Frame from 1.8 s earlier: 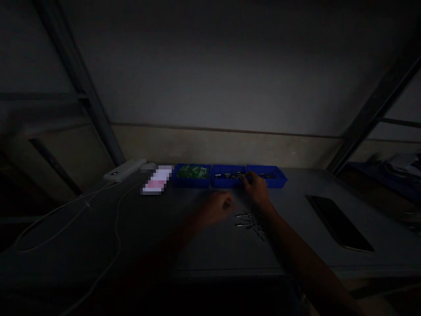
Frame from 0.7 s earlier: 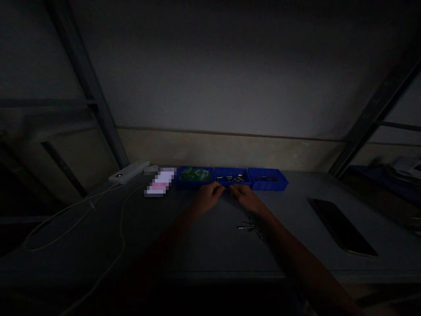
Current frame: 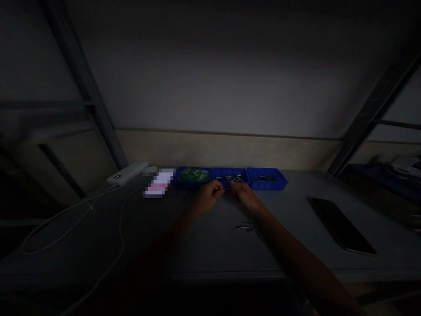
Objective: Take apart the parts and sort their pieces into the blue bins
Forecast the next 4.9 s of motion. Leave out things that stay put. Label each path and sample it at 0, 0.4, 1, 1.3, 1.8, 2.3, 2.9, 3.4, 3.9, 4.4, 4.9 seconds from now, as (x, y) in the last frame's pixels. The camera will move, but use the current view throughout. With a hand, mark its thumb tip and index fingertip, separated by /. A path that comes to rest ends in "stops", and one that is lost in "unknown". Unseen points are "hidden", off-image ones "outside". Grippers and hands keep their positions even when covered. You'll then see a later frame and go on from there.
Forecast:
small metal pin part: hidden hidden hidden hidden hidden hidden hidden hidden (244, 212) (229, 198) (225, 188)
left hand: (223, 191)/(223, 192) (224, 192)/(223, 193) (224, 187)/(223, 199) (223, 188)/(222, 198) (223, 188)/(222, 196) (224, 188)/(225, 195) (222, 186)/(224, 191) (226, 189)/(225, 196) (244, 212)/(245, 210) (232, 201)/(232, 203) (223, 190)/(224, 191)
right hand: (230, 180)/(234, 197) (229, 182)/(235, 197) (229, 182)/(233, 197) (228, 184)/(233, 198) (229, 180)/(234, 196) (231, 180)/(234, 196) (231, 180)/(232, 195) (229, 183)/(234, 191) (257, 167)/(258, 180) (248, 172)/(249, 181) (225, 187)/(231, 194)

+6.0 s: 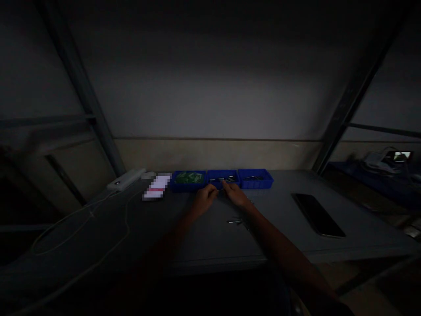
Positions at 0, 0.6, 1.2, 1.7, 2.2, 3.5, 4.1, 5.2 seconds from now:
small metal pin part: (219, 189) (218, 188) (251, 175) hidden hidden hidden hidden hidden
small metal pin part: (234, 222) (234, 222) (234, 222) (234, 218) (219, 191) (220, 191) (220, 190) (255, 177)
left hand: (218, 191)/(217, 195) (216, 189)/(216, 196) (227, 201)/(228, 202) (232, 223)/(231, 222) (217, 195)/(217, 196) (217, 191)/(215, 199) (216, 192)/(215, 192) (236, 194)/(237, 195)
right hand: (221, 181)/(227, 195) (220, 184)/(225, 193) (249, 170)/(251, 180) (258, 169)/(257, 179) (220, 192)/(224, 196) (224, 193)/(226, 194) (224, 192)/(226, 194) (256, 174)/(254, 176)

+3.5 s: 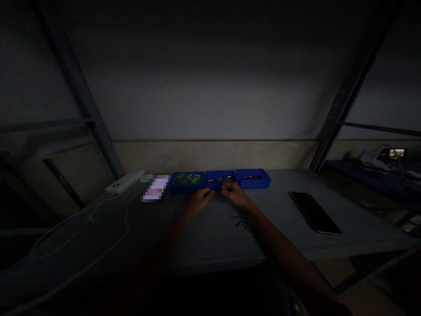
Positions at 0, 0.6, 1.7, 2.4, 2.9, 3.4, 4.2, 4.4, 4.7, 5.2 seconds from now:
small metal pin part: (218, 191) (218, 191) (253, 177) hidden hidden hidden hidden hidden hidden hidden
small metal pin part: hidden hidden (237, 193) (220, 190) (220, 190) (222, 190) (223, 191) (226, 188) (223, 192) (223, 192)
left hand: (215, 191)/(214, 200) (214, 193)/(214, 192) (235, 194)/(235, 195) (217, 192)/(218, 193) (218, 192)/(219, 192) (220, 193)/(222, 189) (224, 194)/(222, 188) (218, 189)/(218, 182) (221, 193)/(220, 187) (221, 194)/(222, 192)
right hand: (222, 193)/(224, 194) (222, 192)/(224, 194) (253, 174)/(251, 176) (219, 189)/(225, 197) (222, 192)/(222, 195) (225, 191)/(225, 195) (224, 192)/(225, 196) (231, 185)/(233, 190) (225, 190)/(227, 195) (225, 191)/(226, 196)

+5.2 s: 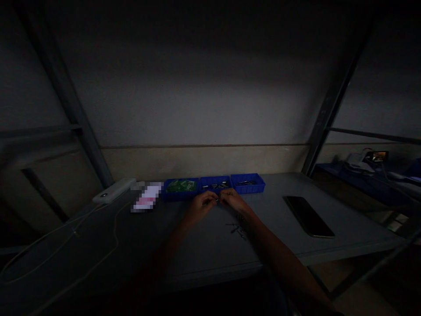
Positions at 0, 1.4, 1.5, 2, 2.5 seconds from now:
small metal pin part: (218, 198) (223, 193) (225, 192) (254, 184) hidden
small metal pin part: hidden hidden hidden (232, 202) (220, 194)
left hand: (216, 201)/(218, 198) (220, 195)/(218, 203) (224, 194)/(223, 198) (232, 207)/(234, 208) (218, 196)/(221, 195)
right hand: (221, 198)/(222, 202) (226, 193)/(227, 197) (229, 190)/(230, 194) (253, 179)/(252, 184) (234, 181)/(234, 185)

